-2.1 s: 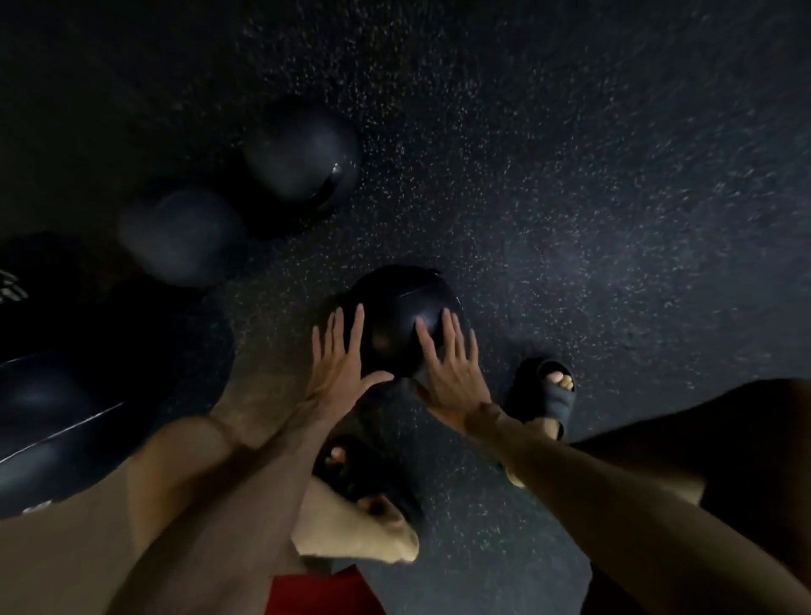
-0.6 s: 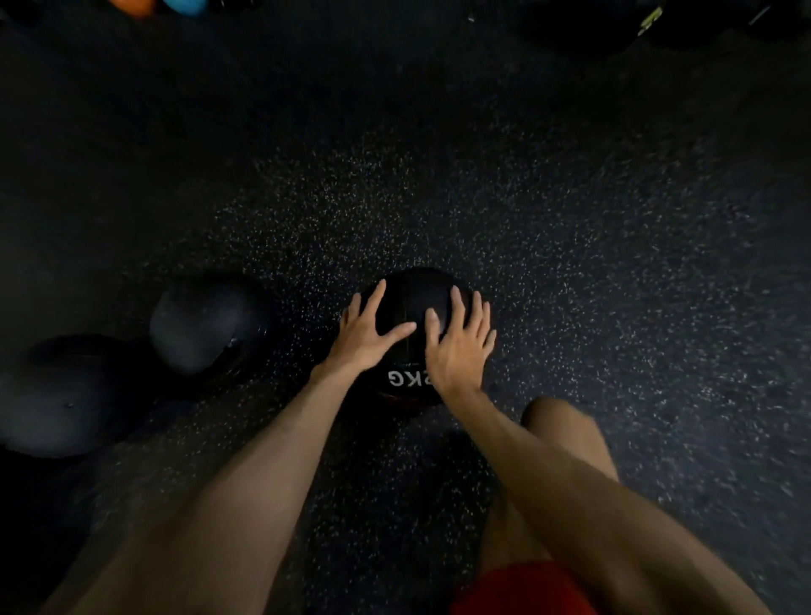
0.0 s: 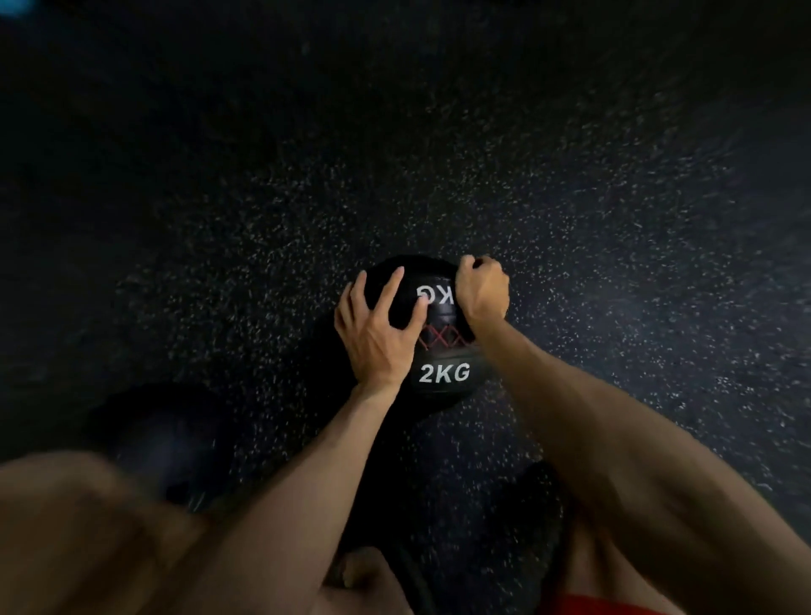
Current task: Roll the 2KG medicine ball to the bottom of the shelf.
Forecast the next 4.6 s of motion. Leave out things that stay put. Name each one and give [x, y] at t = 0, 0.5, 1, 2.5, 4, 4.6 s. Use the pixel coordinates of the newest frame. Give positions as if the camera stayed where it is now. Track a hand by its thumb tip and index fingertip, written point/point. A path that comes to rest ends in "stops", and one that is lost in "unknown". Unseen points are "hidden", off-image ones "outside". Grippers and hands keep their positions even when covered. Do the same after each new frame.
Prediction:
black 2KG medicine ball with red stitching: [418, 326] [381, 270] [422, 222] [432, 96] [415, 10] outside
left hand: [419, 299]/[396, 274] [342, 197]/[348, 215] [402, 182]/[383, 169] [430, 17]/[402, 31] outside outside
right hand: [471, 259]/[468, 275] [385, 223]/[414, 208] [462, 151]/[463, 171] [462, 34]/[468, 33] outside outside

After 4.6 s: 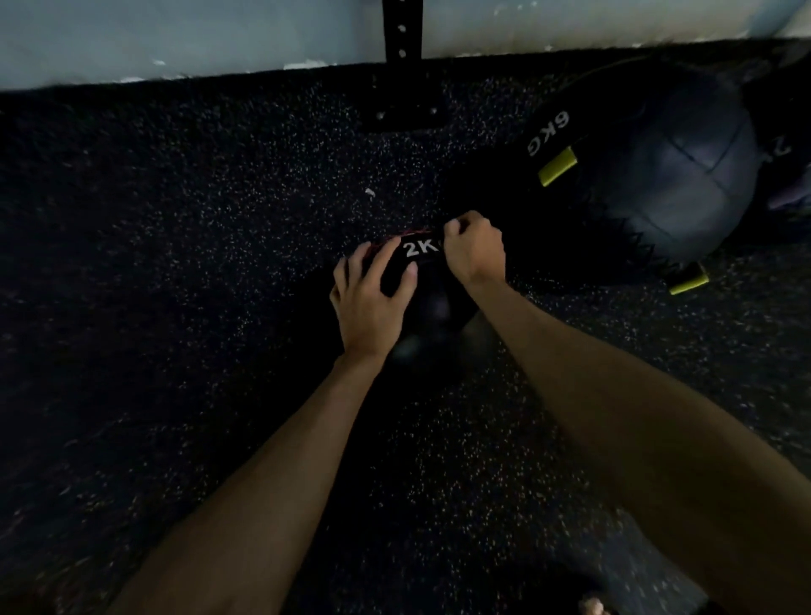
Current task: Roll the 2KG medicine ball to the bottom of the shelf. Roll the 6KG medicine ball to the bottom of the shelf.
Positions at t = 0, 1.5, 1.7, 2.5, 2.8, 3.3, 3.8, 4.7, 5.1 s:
black 2KG medicine ball with red stitching: [422, 308] [410, 195] [419, 191] [413, 218] stops
left hand: [412, 268]/[397, 242] [414, 169]/[362, 141] [415, 220]/[367, 178] [74, 606]/[113, 567] unknown
right hand: [457, 223]/[457, 229] [441, 172]/[455, 149] [457, 176]/[472, 154] [328, 530]/[375, 533] unknown

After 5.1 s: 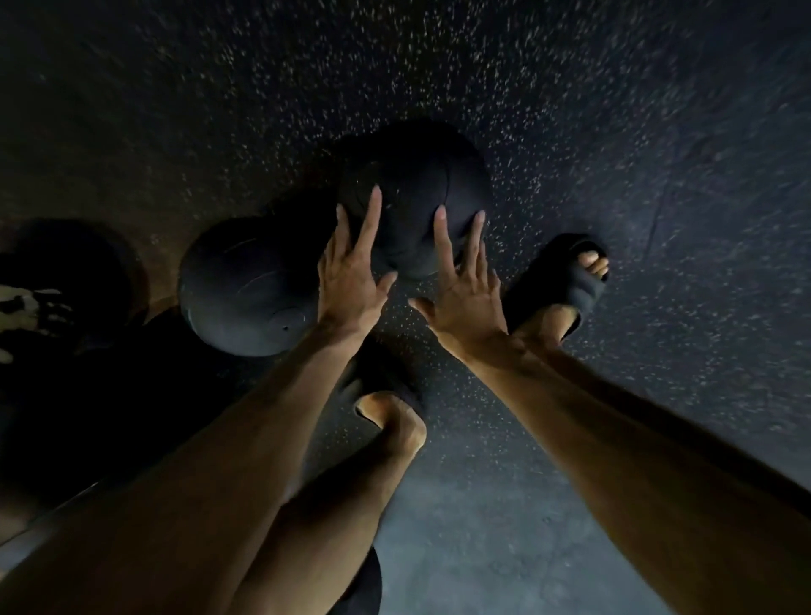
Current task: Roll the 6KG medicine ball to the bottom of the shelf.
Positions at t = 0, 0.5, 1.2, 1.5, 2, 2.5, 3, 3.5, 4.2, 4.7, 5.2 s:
small matte black 6KG medicine ball: [416, 199] [477, 129] [529, 20] outside outside outside outside outside outside outside outside
left hand: [399, 272]/[374, 191] [474, 210]/[435, 82] outside outside outside outside outside outside outside outside outside
right hand: [408, 297]/[449, 210] [482, 172]/[543, 95] outside outside outside outside outside outside outside outside outside

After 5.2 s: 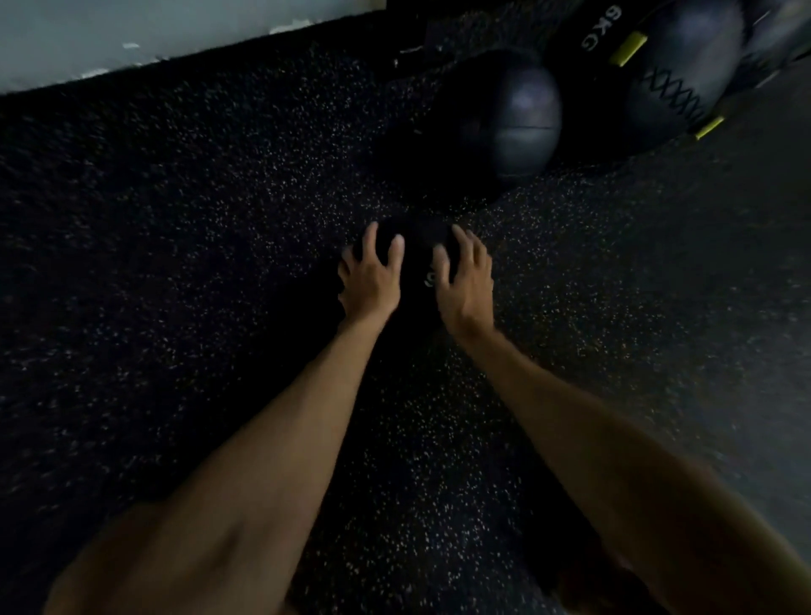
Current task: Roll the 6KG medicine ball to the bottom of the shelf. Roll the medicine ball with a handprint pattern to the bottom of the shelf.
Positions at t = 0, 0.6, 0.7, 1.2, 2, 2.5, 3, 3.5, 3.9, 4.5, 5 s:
small matte black 6KG medicine ball: [413, 276] [403, 219] [395, 208] [385, 162] [390, 174] [390, 174] [390, 174] [390, 174] hidden hidden hidden
left hand: [396, 237]/[374, 226] [408, 238]/[365, 208] [416, 237]/[364, 198] [368, 129]/[330, 129] [374, 174]/[356, 191] unknown
right hand: [440, 258]/[455, 240] [420, 180]/[437, 172] [415, 155]/[426, 154] [408, 173]/[417, 139] [488, 147]/[486, 155] unknown

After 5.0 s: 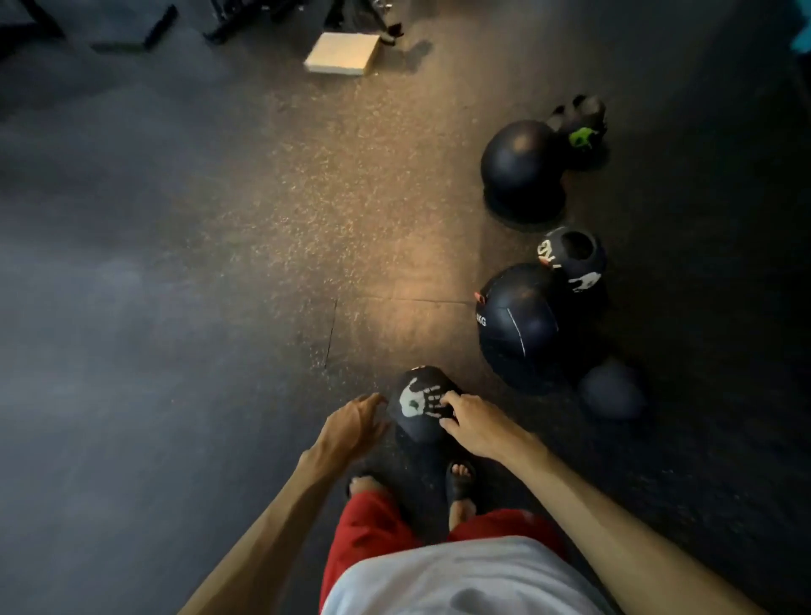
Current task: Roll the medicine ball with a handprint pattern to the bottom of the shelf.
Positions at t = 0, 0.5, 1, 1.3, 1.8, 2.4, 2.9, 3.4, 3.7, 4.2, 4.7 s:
black medicine ball with white handprint: [424, 403] [424, 403] [424, 403] [424, 403] [429, 406] [481, 432] [488, 434] [508, 446] [539, 467] [570, 464] [608, 480]
left hand: [387, 415]/[385, 397] [384, 330]/[394, 322] [375, 365]/[388, 365] [387, 379]/[398, 380] [417, 390]/[437, 385] [481, 435]/[507, 430] [484, 427]/[507, 417] [528, 452]/[541, 445] [583, 472]/[579, 466] [611, 459]/[616, 462] [613, 471]/[633, 462]
right hand: [442, 411]/[443, 394] [413, 360]/[429, 360] [374, 398]/[391, 402] [377, 412]/[392, 418] [403, 396]/[430, 413] [475, 442]/[489, 461] [492, 442]/[510, 449] [518, 473]/[531, 486] [524, 461]/[534, 490] [588, 470]/[601, 494] [657, 498]/[662, 513]

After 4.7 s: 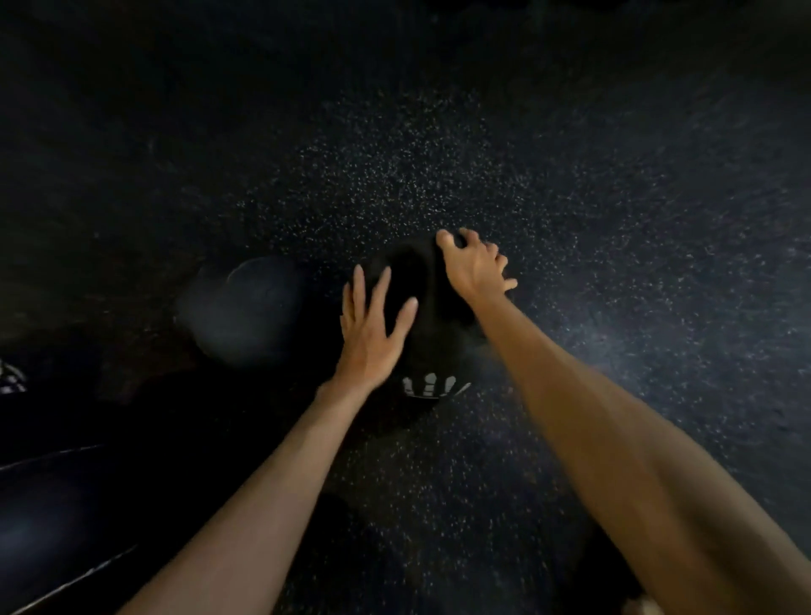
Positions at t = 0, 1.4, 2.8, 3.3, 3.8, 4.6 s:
black medicine ball with white handprint: [424, 317] [447, 174] [428, 78] [423, 45] [403, 24] outside
left hand: [415, 305]/[386, 270] [442, 117]/[423, 110] [430, 42]/[398, 38] outside/[383, 15] [404, 3]/outside outside
right hand: [443, 234]/[459, 233] [477, 110]/[475, 122] [424, 29]/[431, 50] [436, 17]/[443, 13] outside outside

